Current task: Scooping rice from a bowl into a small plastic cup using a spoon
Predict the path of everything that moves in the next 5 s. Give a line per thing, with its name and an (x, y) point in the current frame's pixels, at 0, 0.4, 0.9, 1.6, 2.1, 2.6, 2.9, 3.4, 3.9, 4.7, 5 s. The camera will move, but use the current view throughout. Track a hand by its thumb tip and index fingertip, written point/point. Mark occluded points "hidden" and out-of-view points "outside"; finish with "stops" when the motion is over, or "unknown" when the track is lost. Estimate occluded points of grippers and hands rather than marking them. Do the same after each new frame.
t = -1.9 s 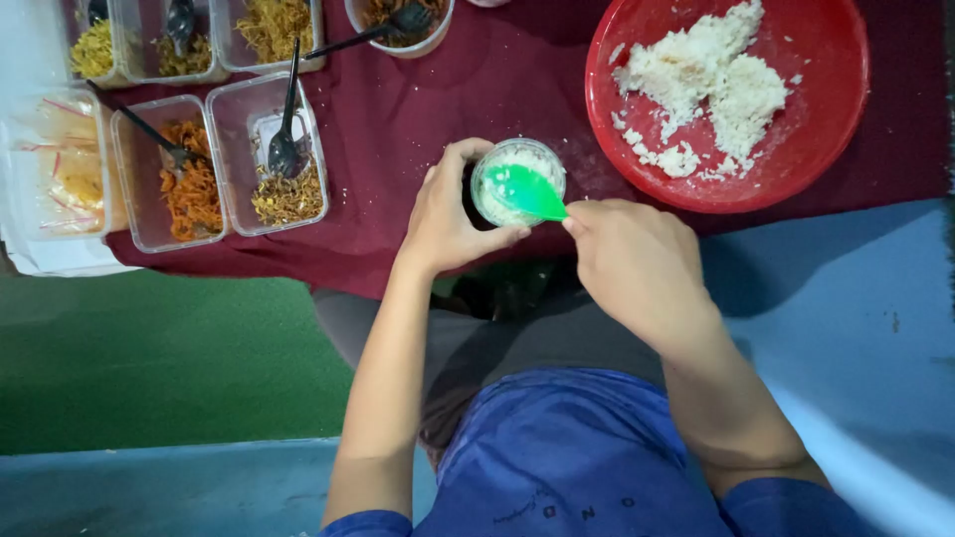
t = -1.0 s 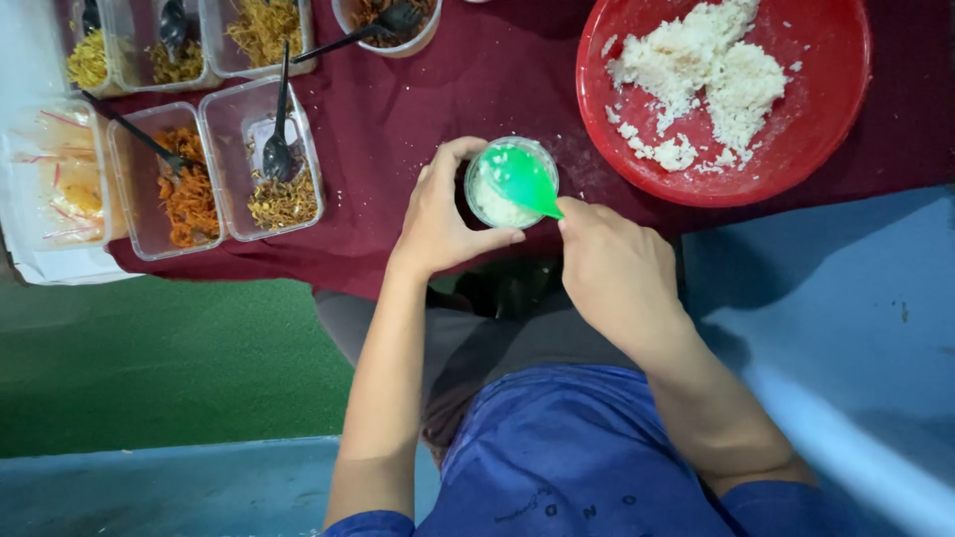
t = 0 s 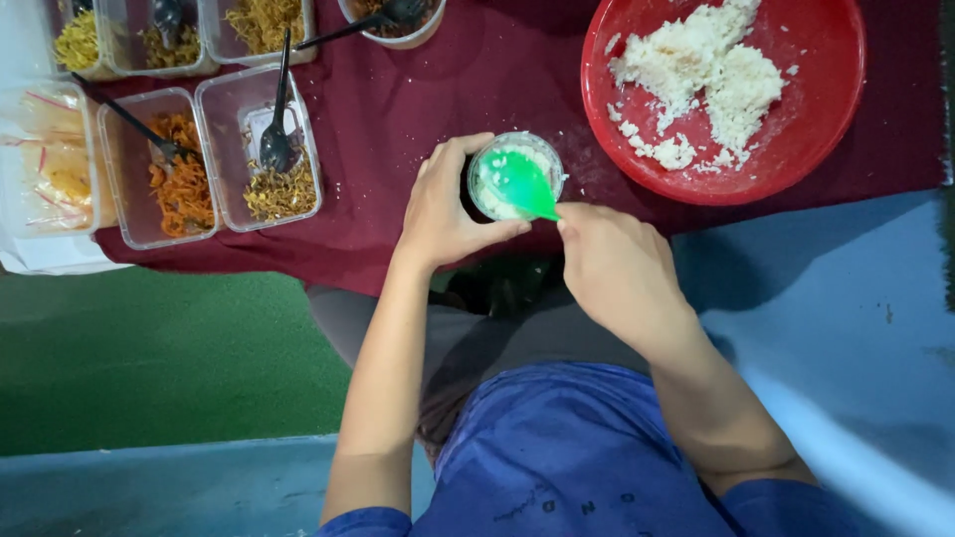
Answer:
green plastic rice spoon: (528, 188) (574, 129) (550, 132) (571, 195) (544, 193) (526, 183) (520, 183) (518, 182) (528, 182) (520, 173) (520, 171)
right hand: (565, 217)/(553, 229) (624, 176)/(616, 147) (601, 174)/(584, 156) (624, 239)/(609, 215) (587, 219)/(589, 223) (568, 214)/(565, 201) (567, 209)/(562, 195) (563, 210)/(560, 200) (565, 209)/(564, 206) (567, 180)/(573, 203) (567, 183)/(573, 206)

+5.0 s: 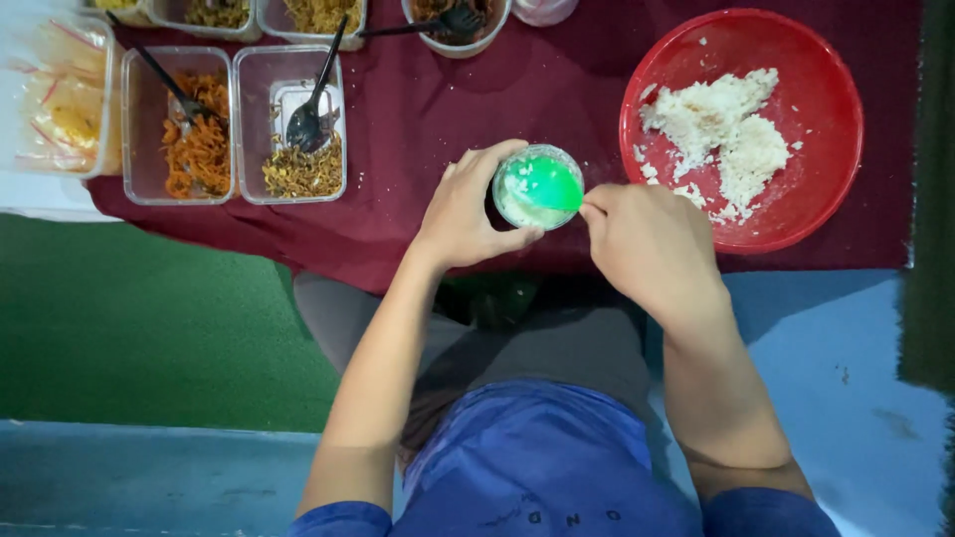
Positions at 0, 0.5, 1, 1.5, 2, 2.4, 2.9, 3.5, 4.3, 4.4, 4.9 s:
green plastic rice spoon: (551, 188) (550, 195) (546, 194) (540, 201) (549, 193) (548, 202) (547, 204) (560, 201) (567, 199) (557, 200) (538, 206)
left hand: (537, 241)/(525, 144) (538, 241)/(519, 150) (534, 249)/(518, 140) (528, 248)/(520, 141) (535, 244)/(510, 152) (538, 250)/(492, 118) (539, 241)/(497, 128) (544, 254)/(508, 142) (542, 244)/(482, 120) (542, 239)/(482, 117) (537, 234)/(474, 112)
right hand: (594, 205)/(595, 229) (589, 221)/(582, 238) (584, 214)/(584, 231) (576, 222)/(567, 239) (581, 221)/(570, 238) (583, 225)/(573, 229) (579, 229)/(572, 229) (590, 229)/(588, 222) (595, 225)/(586, 230) (590, 223)/(593, 240) (582, 220)/(573, 227)

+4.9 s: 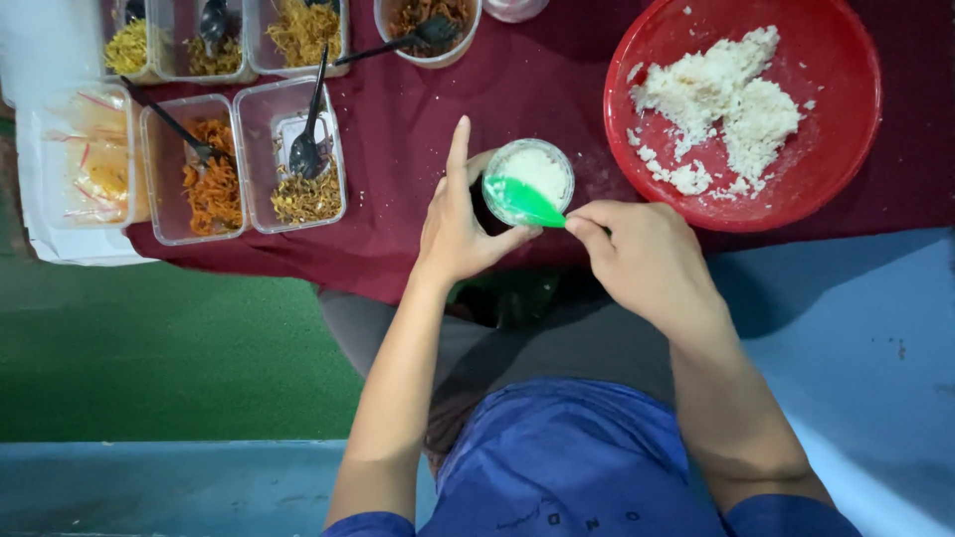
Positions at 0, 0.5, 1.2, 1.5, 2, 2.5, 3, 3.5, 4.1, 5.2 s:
green plastic rice spoon: (533, 204) (536, 181) (545, 186) (530, 207) (522, 211) (536, 191) (541, 194) (537, 202) (523, 215) (540, 200)
left hand: (537, 233)/(458, 119) (539, 228)/(461, 118) (540, 243)/(496, 136) (539, 243)/(500, 147) (540, 247)/(499, 140) (533, 245)/(502, 145) (531, 244)/(503, 146) (537, 246)/(503, 155) (538, 253)/(501, 145) (534, 247)/(509, 145)
right hand: (578, 215)/(571, 222) (585, 214)/(571, 202) (591, 219)/(578, 209) (578, 227)/(560, 223) (571, 233)/(558, 226) (588, 220)/(570, 210) (592, 228)/(578, 215) (581, 236)/(569, 222) (569, 237)/(553, 231) (584, 227)/(569, 240)

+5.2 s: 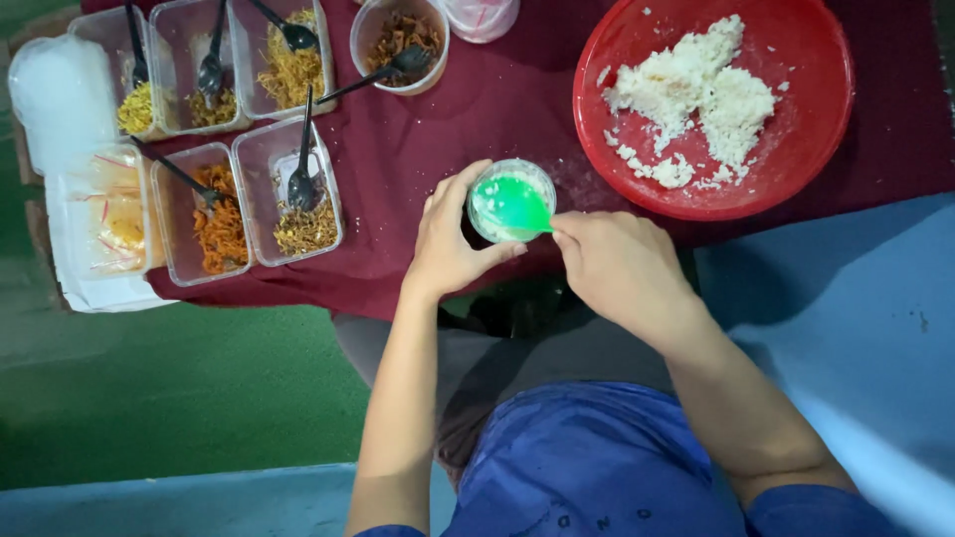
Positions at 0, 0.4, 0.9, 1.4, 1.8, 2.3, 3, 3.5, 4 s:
green plastic rice spoon: (521, 207) (530, 207) (521, 206) (632, 202) (683, 109) (656, 78) (655, 111) (561, 176) (551, 173)
right hand: (566, 229)/(554, 244) (574, 216)/(593, 235) (562, 223)/(567, 229) (721, 199)/(708, 178) (744, 161)/(724, 161) (687, 141)/(687, 100) (695, 142)/(684, 123) (615, 222)/(595, 186) (601, 218)/(590, 189)

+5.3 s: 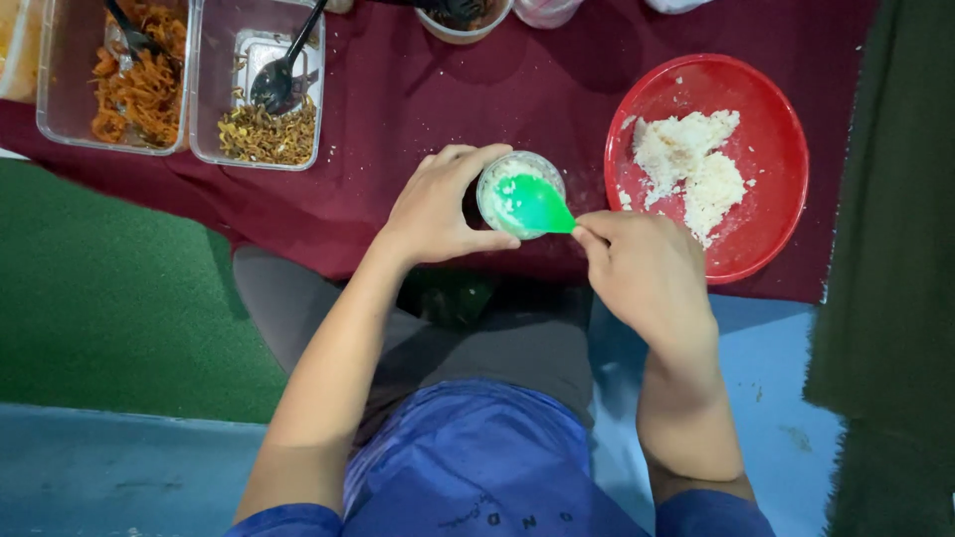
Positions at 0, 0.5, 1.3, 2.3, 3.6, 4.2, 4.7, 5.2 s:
green plastic rice spoon: (540, 207) (545, 203) (545, 198) (562, 204) (545, 205) (531, 196) (537, 205) (536, 197)
left hand: (515, 251)/(511, 149) (512, 251)/(512, 154) (508, 252)/(509, 154) (505, 234)/(507, 143) (509, 250)/(511, 148) stops
right hand: (587, 233)/(572, 235) (594, 225)/(583, 235) (582, 221)/(586, 245) (611, 231)/(595, 239) (589, 228)/(581, 223) (568, 219)/(579, 232) (575, 218)/(586, 238) (578, 223)/(571, 219)

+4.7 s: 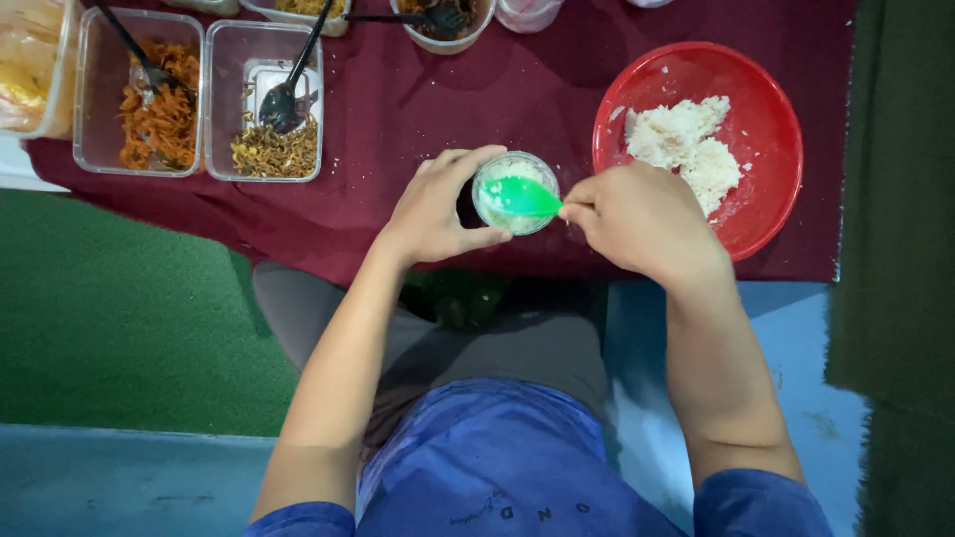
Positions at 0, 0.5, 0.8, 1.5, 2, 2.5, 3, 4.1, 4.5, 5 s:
green plastic rice spoon: (530, 198) (529, 192) (534, 193) (528, 189) (528, 191) (538, 207) (551, 190) (539, 189) stops
right hand: (567, 208)/(580, 227) (572, 214)/(565, 211) (574, 215)/(565, 205) (569, 207)/(559, 204) (568, 211)/(560, 207) (575, 235)/(570, 244) (585, 213)/(578, 202) (579, 213)/(571, 196) (571, 216)/(567, 201) (578, 211)/(573, 192)

